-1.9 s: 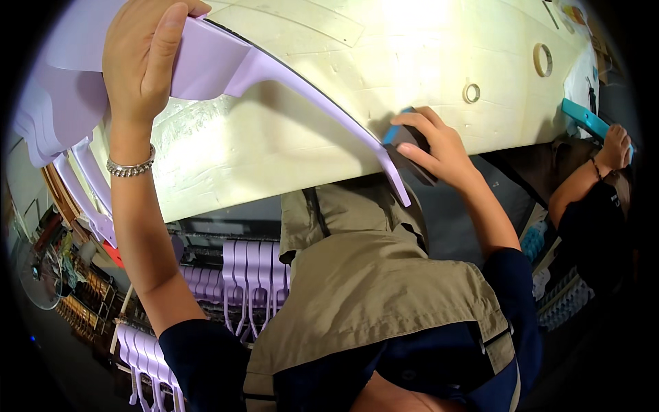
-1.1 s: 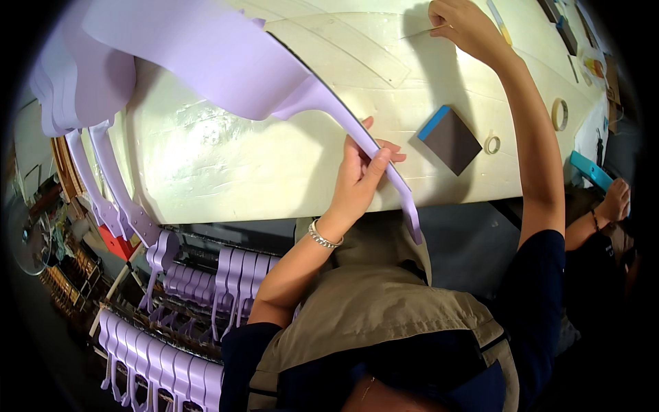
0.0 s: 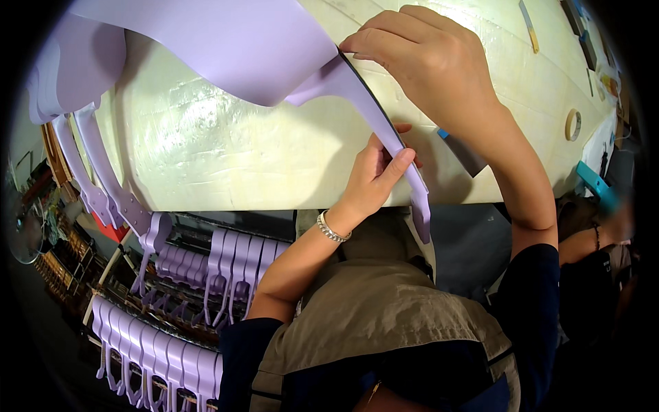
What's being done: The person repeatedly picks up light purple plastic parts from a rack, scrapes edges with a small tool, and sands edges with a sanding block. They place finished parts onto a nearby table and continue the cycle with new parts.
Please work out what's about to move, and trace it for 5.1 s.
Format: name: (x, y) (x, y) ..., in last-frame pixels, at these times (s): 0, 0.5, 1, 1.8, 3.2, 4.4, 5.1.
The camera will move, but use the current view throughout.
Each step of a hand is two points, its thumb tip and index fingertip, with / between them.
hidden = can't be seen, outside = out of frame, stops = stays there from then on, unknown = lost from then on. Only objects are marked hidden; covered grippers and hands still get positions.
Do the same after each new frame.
light purple ukulele: (276, 57) (279, 55) (280, 54) (246, 37) (364, 127) (367, 124) (271, 72)
yellow-handled scraper knife: (350, 53) (343, 54) (341, 57) (426, 52) (376, 130) (394, 158) (389, 140)
left hand: (407, 153)/(406, 130) (409, 152)/(409, 130) (409, 149)/(407, 131) (362, 124)/(375, 107) (335, 41)/(354, 82) (336, 40)/(352, 77) (340, 39)/(351, 74)
right hand: (376, 57)/(364, 43) (382, 64)/(364, 42) (390, 73)/(368, 49) (393, 56)/(397, 45) (399, 116)/(388, 106) (416, 139)/(407, 135) (412, 135)/(410, 130)

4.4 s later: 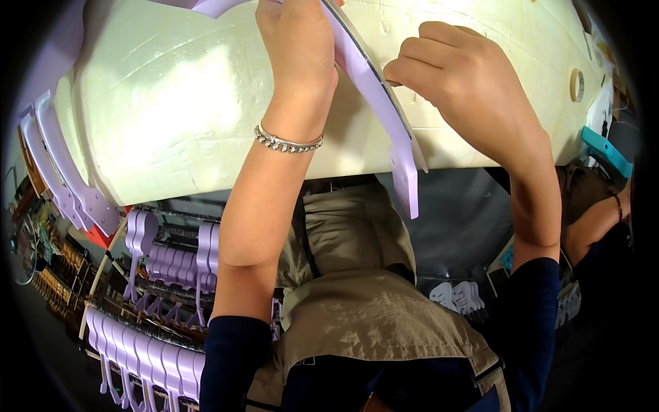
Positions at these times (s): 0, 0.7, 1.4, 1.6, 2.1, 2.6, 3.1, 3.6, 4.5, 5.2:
light purple ukulele: (350, 54) outside outside outside outside outside outside outside stops
yellow-handled scraper knife: (392, 83) (379, 53) (403, 107) (413, 120) (416, 126) (417, 143) (406, 132) (416, 143) (416, 140) (416, 146)
right hand: (417, 72)/(406, 66) (412, 64)/(409, 57) (429, 106)/(421, 97) (435, 115)/(430, 108) (435, 121)/(431, 111) (440, 145)/(439, 137) (431, 131)/(425, 121) (438, 139)/(439, 135) (439, 139)/(440, 134) (435, 144)/(435, 137)

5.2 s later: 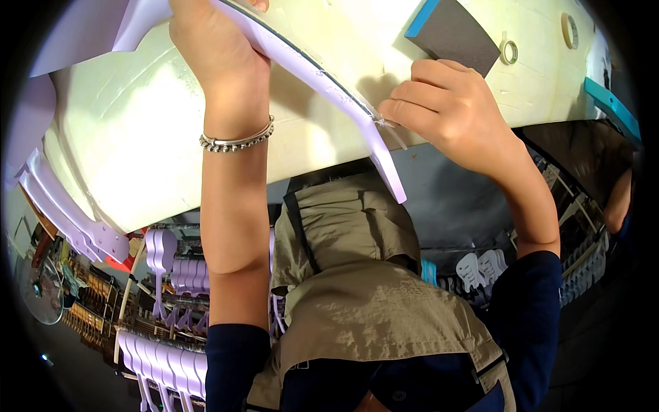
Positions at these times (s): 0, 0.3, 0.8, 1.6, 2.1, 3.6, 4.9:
light purple ukulele: (126, 26) (125, 25) (125, 25) (124, 26) (125, 23) (128, 21) (147, 15)
yellow-handled scraper knife: (386, 124) (385, 123) (380, 115) (383, 117) (381, 114) (385, 119) outside
right hand: (408, 117)/(406, 109) (408, 117)/(407, 110) (409, 114)/(401, 104) (406, 110)/(399, 103) (406, 111)/(400, 102) (408, 116)/(399, 99) outside

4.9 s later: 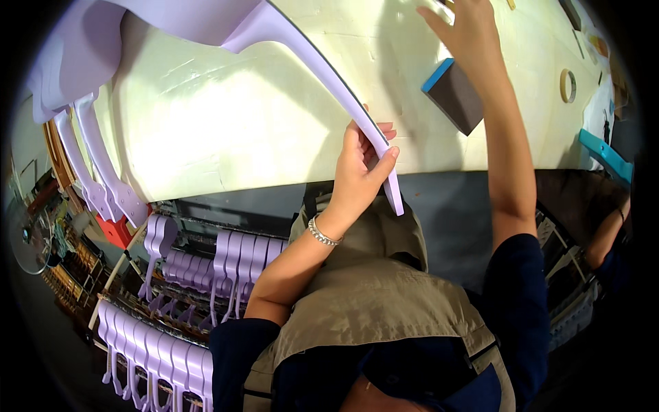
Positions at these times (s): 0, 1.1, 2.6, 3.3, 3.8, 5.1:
light purple ukulele: (232, 23) (200, 267) (211, 256) (196, 262) (196, 262) hidden
light purple ukulele: (157, 239) (157, 239) (157, 239) (157, 239) (164, 246) (254, 234)
left hand: (394, 148)/(369, 109) (241, 243)/(223, 242) (221, 270)/(224, 271) (157, 278)/(163, 278) (150, 272)/(153, 275) (139, 356)/(136, 347)
right hand: (420, 0)/outside (227, 257)/(238, 267) (175, 216)/(175, 219) (180, 210)/(179, 211) (184, 218)/(183, 219) (355, 257)/(321, 223)

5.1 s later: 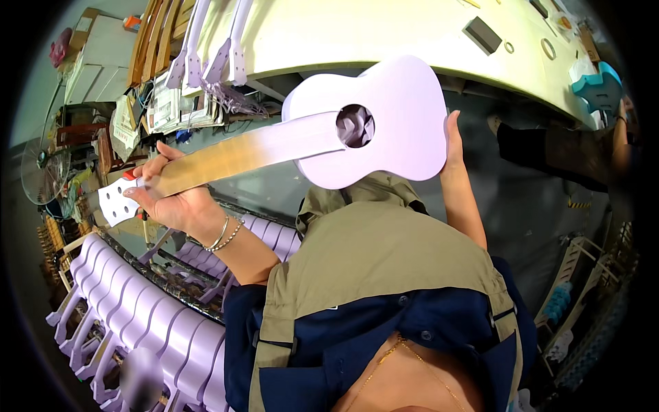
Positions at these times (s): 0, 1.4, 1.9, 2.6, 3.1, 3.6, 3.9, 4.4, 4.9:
light purple ukulele: (350, 126) (352, 40) (367, 43) (368, 50) (339, 56) (333, 78) (325, 100) (339, 75) (342, 78)
left hand: (125, 194)/(136, 174) outside outside outside (252, 16)/(225, 15) (230, 77)/(249, 65) (267, 97)/(276, 88) (282, 93)/(291, 84) (246, 45)/(242, 43)
right hand: (456, 110)/(420, 104) (467, 18)/(430, 20) (435, 31)/(430, 16) (422, 46)/(420, 21) (434, 53)/(431, 23) (431, 42)/(427, 0) (434, 40)/outside (447, 5)/outside (415, 51)/(417, 9)

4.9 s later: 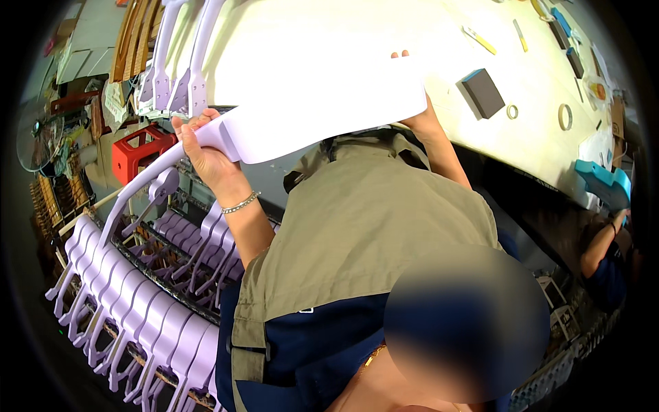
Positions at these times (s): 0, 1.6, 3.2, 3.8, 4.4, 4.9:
light purple ukulele: (304, 113) (308, 77) (373, 70) (373, 73) (227, 72) (369, 34)
left hand: (180, 130)/(178, 121) (179, 100)/(203, 82) (188, 76)/(206, 30) (206, 53)/(219, 21) outside outside
right hand: (376, 114)/(400, 54) (450, 80)/(407, 66) (462, 82)/(432, 67) (431, 89)/(396, 97) (444, 82)/(397, 76) (353, 45)/outside

